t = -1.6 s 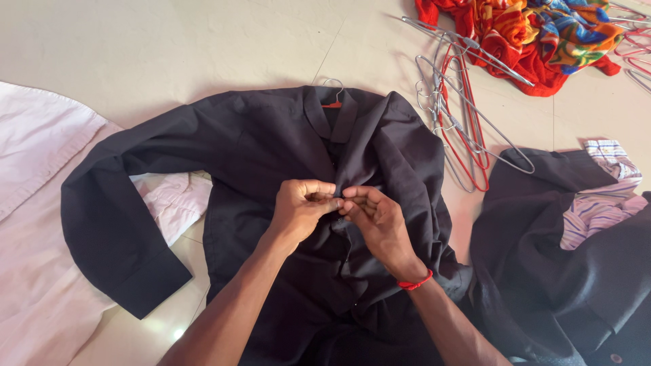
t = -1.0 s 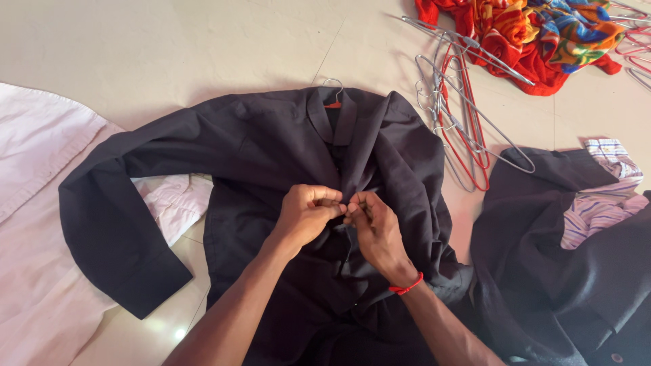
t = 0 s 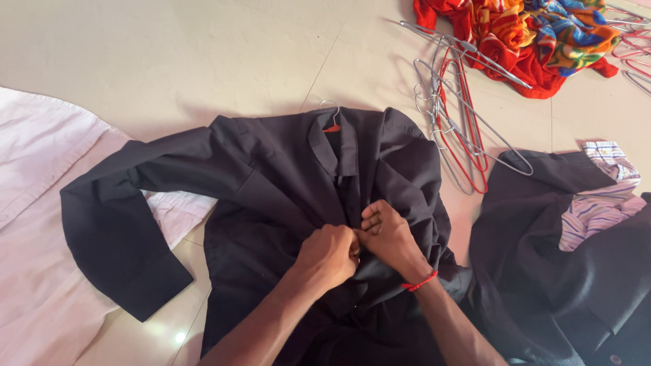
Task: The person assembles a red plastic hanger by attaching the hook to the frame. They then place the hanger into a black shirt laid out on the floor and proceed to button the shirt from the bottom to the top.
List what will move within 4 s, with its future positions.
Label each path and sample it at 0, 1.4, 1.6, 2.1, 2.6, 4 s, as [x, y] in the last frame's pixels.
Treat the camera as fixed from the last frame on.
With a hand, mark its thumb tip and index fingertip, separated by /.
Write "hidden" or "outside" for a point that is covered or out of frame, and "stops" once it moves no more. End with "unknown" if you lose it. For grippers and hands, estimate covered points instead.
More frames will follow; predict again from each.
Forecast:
left hand: [353, 260]/[352, 257] [331, 224]/[330, 212] [328, 213]/[325, 216] [336, 222]/[331, 222] [338, 199]/[336, 203] [345, 200]/[341, 207]
right hand: [356, 232]/[366, 219] [368, 208]/[361, 215] [368, 203]/[362, 213] [370, 206]/[369, 208] [367, 202]/[368, 199] [350, 213]/[349, 206]

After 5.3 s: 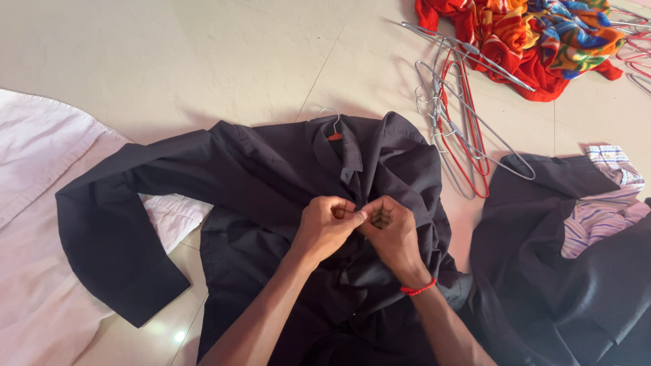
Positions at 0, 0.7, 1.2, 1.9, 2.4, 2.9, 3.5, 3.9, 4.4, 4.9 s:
black long-sleeved shirt on a red hanger: [327, 236] [328, 236] [328, 237] [329, 248] [329, 253] [329, 252] stops
left hand: [363, 214]/[354, 214] [349, 205]/[353, 208] [352, 205]/[352, 216] [357, 263]/[354, 267] [356, 271]/[350, 276] [355, 251]/[346, 254] [344, 237]/[338, 232] [332, 224]/[338, 216] [342, 233]/[345, 235] [346, 206]/[348, 209]
right hand: [356, 216]/[362, 215] [356, 213]/[359, 206] [364, 207]/[359, 202] [358, 229]/[366, 214] [364, 233]/[376, 193] [382, 214]/[392, 196] [382, 215]/[386, 196] [397, 202]/[409, 190] [373, 218]/[384, 208] [373, 210]/[381, 204]

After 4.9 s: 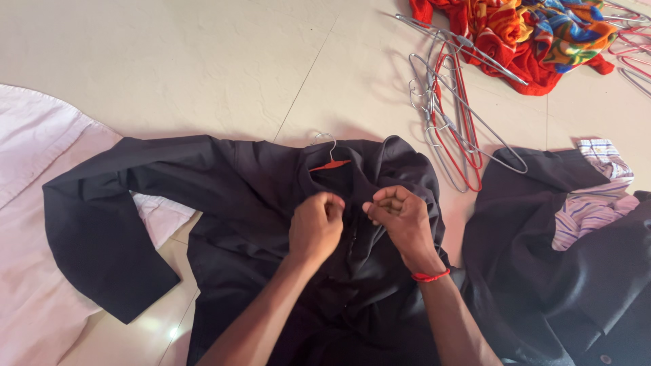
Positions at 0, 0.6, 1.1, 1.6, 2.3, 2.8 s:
left hand: [338, 203]/[341, 207] [347, 198]/[348, 200] [347, 199]/[350, 201] [349, 195]/[349, 201] [357, 203]/[347, 202] [344, 199]/[342, 202]
right hand: [366, 207]/[374, 200] [360, 204]/[368, 198] [358, 204]/[363, 204] [359, 205]/[366, 202] [358, 204]/[361, 197] [355, 209]/[360, 202]

